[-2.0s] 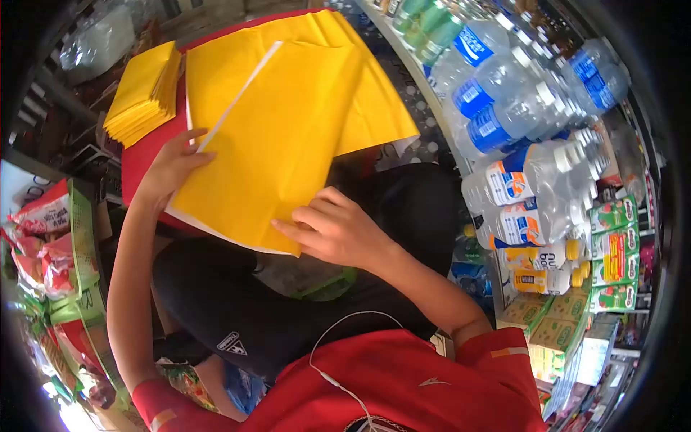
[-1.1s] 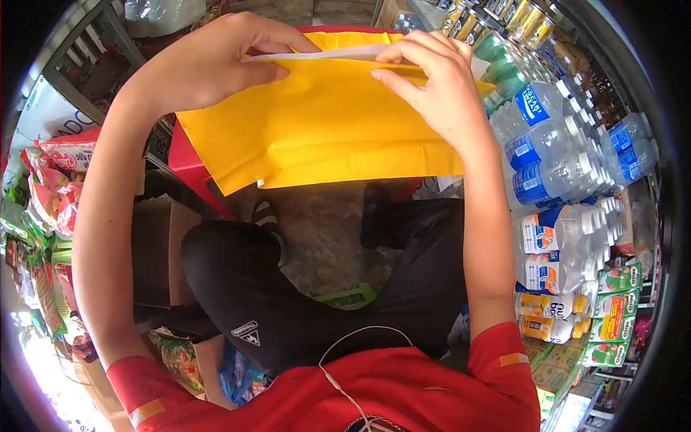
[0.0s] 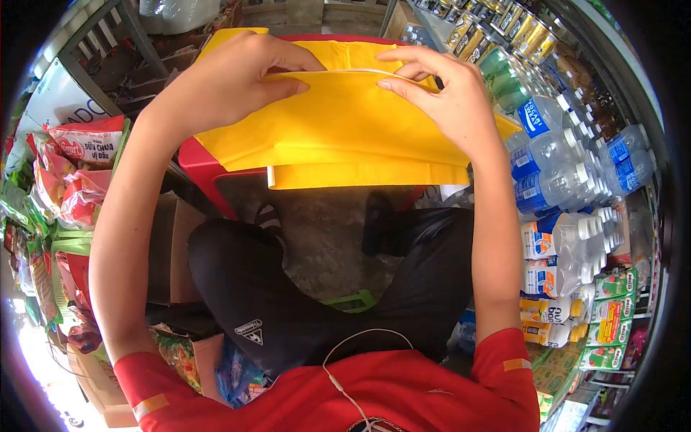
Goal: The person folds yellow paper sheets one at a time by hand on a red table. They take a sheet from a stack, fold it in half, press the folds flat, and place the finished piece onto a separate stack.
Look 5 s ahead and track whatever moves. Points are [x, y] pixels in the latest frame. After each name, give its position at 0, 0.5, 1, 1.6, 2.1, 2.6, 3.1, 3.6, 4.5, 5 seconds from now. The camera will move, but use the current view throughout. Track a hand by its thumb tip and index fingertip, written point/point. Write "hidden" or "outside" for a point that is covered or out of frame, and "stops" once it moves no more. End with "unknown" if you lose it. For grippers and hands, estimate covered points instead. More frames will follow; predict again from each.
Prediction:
yellow paper sheet: [340, 117] [322, 115] [293, 112] [311, 113] [345, 95] [406, 72] [368, 120] [352, 138] stops
left hand: [296, 82]/[310, 70] [268, 76]/[275, 66] [174, 90]/[181, 84] [182, 101]/[186, 96] [214, 107]/[214, 105] [336, 59]/[331, 64] [328, 91]/[328, 100] [317, 113]/[316, 123] [313, 114]/[314, 121] [311, 116]/[310, 122]
right hand: [389, 83]/[391, 69] [410, 99]/[413, 90] [426, 99]/[424, 91] [449, 81]/[442, 68] [475, 30]/[465, 18] outside [407, 76]/[420, 49] [363, 135]/[381, 114] [346, 102]/[356, 80] [362, 66]/[380, 57]

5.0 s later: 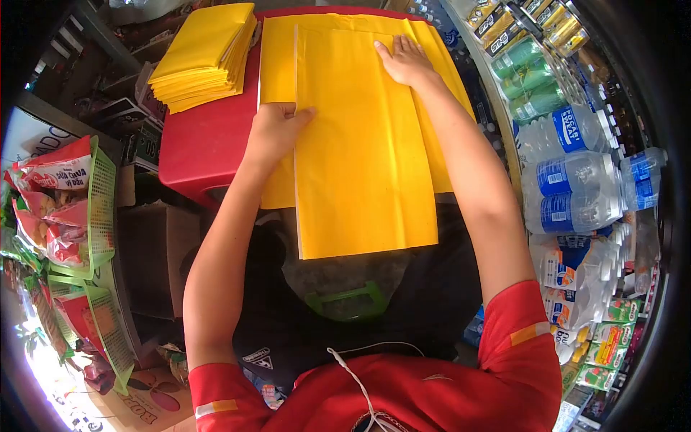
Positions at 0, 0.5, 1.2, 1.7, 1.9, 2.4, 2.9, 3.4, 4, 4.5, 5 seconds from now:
yellow paper sheet: [358, 138] [354, 119] [349, 113] [344, 107] [341, 103] [338, 100] [339, 99] [339, 99] [341, 96] [344, 93] [359, 110]
left hand: [311, 111]/[310, 117] [303, 79]/[301, 86] [295, 80]/[292, 88] [285, 79]/[280, 85] [288, 77]/[282, 89] [282, 79]/[278, 91] [289, 82]/[283, 91] [288, 80]/[282, 94] [287, 70]/[285, 79] [289, 68]/[291, 74] [310, 66]/[318, 77]
right hand: [371, 45]/[390, 33] [330, 75]/[346, 52] [369, 118]/[388, 88] [385, 138]/[407, 107] [387, 155]/[407, 117] unknown

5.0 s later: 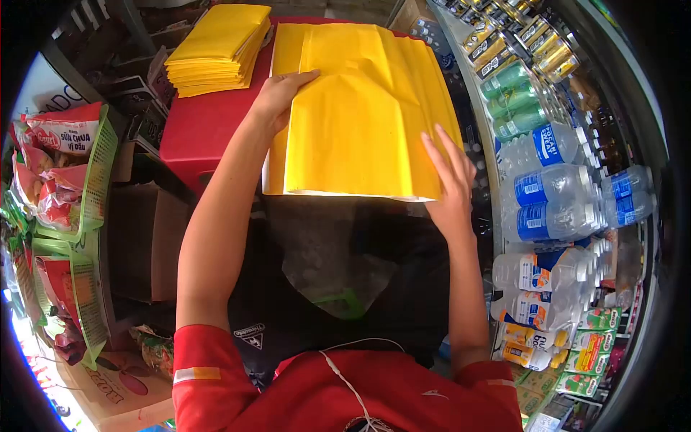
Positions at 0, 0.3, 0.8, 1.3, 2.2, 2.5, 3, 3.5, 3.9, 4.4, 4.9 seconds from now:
yellow paper sheet: [354, 113] [356, 123] [351, 109] [350, 123] [355, 97] [352, 89] stops
left hand: [315, 70]/[320, 81] [290, 89]/[297, 75] [275, 131]/[302, 104] [292, 148]/[316, 125] [309, 114]/[288, 130] [312, 87]/[295, 86] [312, 86]/[309, 65] [342, 105]/[343, 90] [341, 107]/[342, 90] [339, 107]/[338, 86] unknown
right hand: [428, 175]/[426, 138] [420, 170]/[405, 155] [432, 143]/[420, 114] [413, 165]/[392, 144] [404, 130]/[402, 127] [398, 112]/[399, 108] [400, 108]/[399, 92] [401, 109]/[396, 101] [396, 104]/[404, 89] [364, 105]/[377, 85] [391, 101]/[404, 84]

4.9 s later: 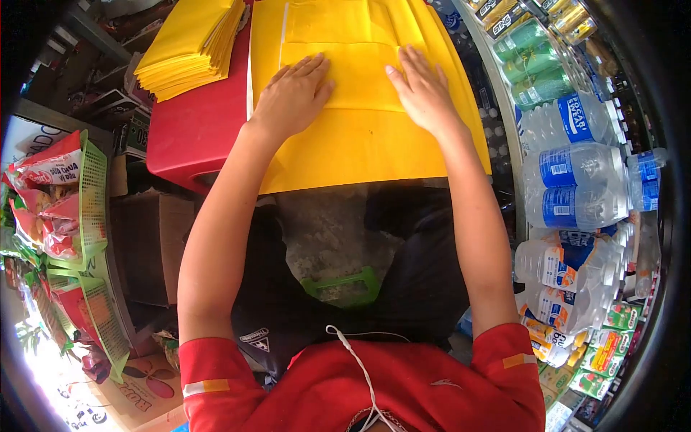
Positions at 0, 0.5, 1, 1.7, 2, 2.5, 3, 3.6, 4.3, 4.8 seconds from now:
right hand: [390, 70]/[404, 48] [383, 79]/[395, 52] [382, 76]/[395, 51] [384, 126]/[407, 96] [294, 136]/[328, 97] [289, 145]/[306, 108] [359, 322]/[313, 276] [347, 347]/[334, 339] [370, 215]/[363, 194] [367, 111]/[364, 101]

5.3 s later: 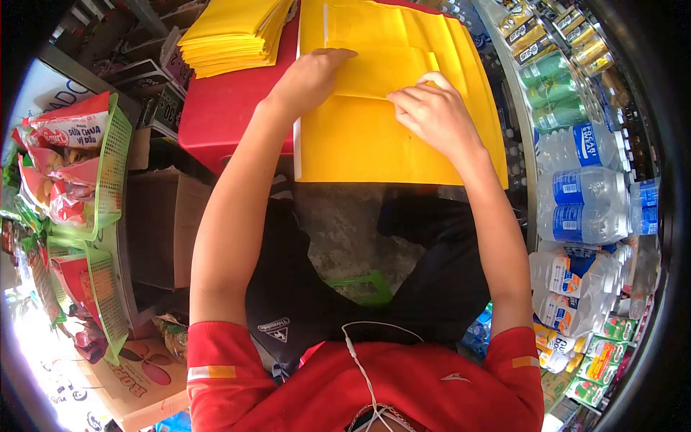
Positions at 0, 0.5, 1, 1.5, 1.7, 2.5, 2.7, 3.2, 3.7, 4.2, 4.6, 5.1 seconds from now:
yellow paper sheet: [378, 59] [385, 71] [387, 84] [393, 70] [398, 54] [384, 61] [383, 62] [383, 62] [395, 55] [409, 62] [412, 63] [403, 67]
left hand: [327, 68]/[351, 51] [329, 87]/[349, 64] [328, 86]/[350, 70] [346, 82]/[350, 71] [349, 64]/[331, 53] [343, 58]/[327, 48] [340, 58]/[326, 52] [351, 45]/[335, 47] [363, 32]/[345, 1] [362, 59]/[365, 45] [378, 46]/[381, 16] [411, 39]/[398, 27]
right hand: [399, 107]/[397, 100] [423, 117]/[417, 102] [455, 117]/[430, 85] [434, 114]/[432, 97] [437, 92]/[436, 82] [434, 74]/[433, 63] [433, 75]/[433, 63] [429, 74]/[436, 62] [436, 70]/[448, 53] [458, 72]/[457, 54] [456, 71]/[460, 42] [455, 63]/[471, 34]

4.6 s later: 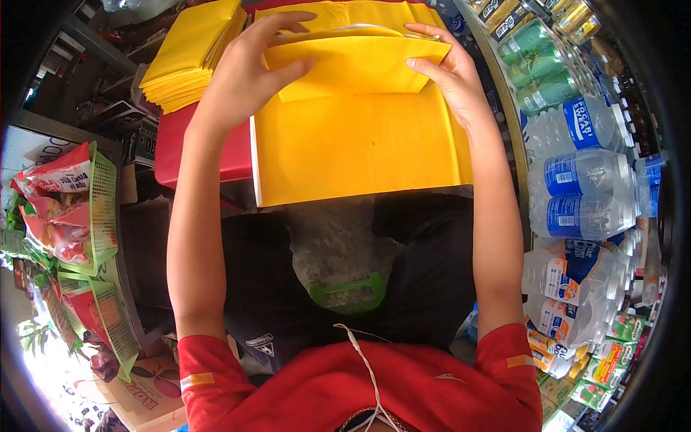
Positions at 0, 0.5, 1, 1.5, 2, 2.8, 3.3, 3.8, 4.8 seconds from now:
yellow paper sheet: [354, 65] [347, 70] [350, 70] [361, 73] [380, 103] [367, 107] [371, 107] [336, 89] [346, 85]
left hand: [309, 56]/[308, 22] [351, 38]/[340, 27] [361, 35]/[346, 33] [355, 38]/[350, 35] [373, 51]/[367, 56] [363, 57]/[368, 64] [372, 67]/[358, 85] [309, 60]/[302, 74] [310, 80]/[295, 54]
right hand: [409, 62]/[410, 28] [403, 54]/[417, 16] [393, 53]/[420, 11] [408, 38]/[430, 23] [411, 42]/[420, 31] [420, 35]/[427, 37] [422, 35]/[432, 35] [403, 47]/[418, 30] [315, 110]/[336, 79]

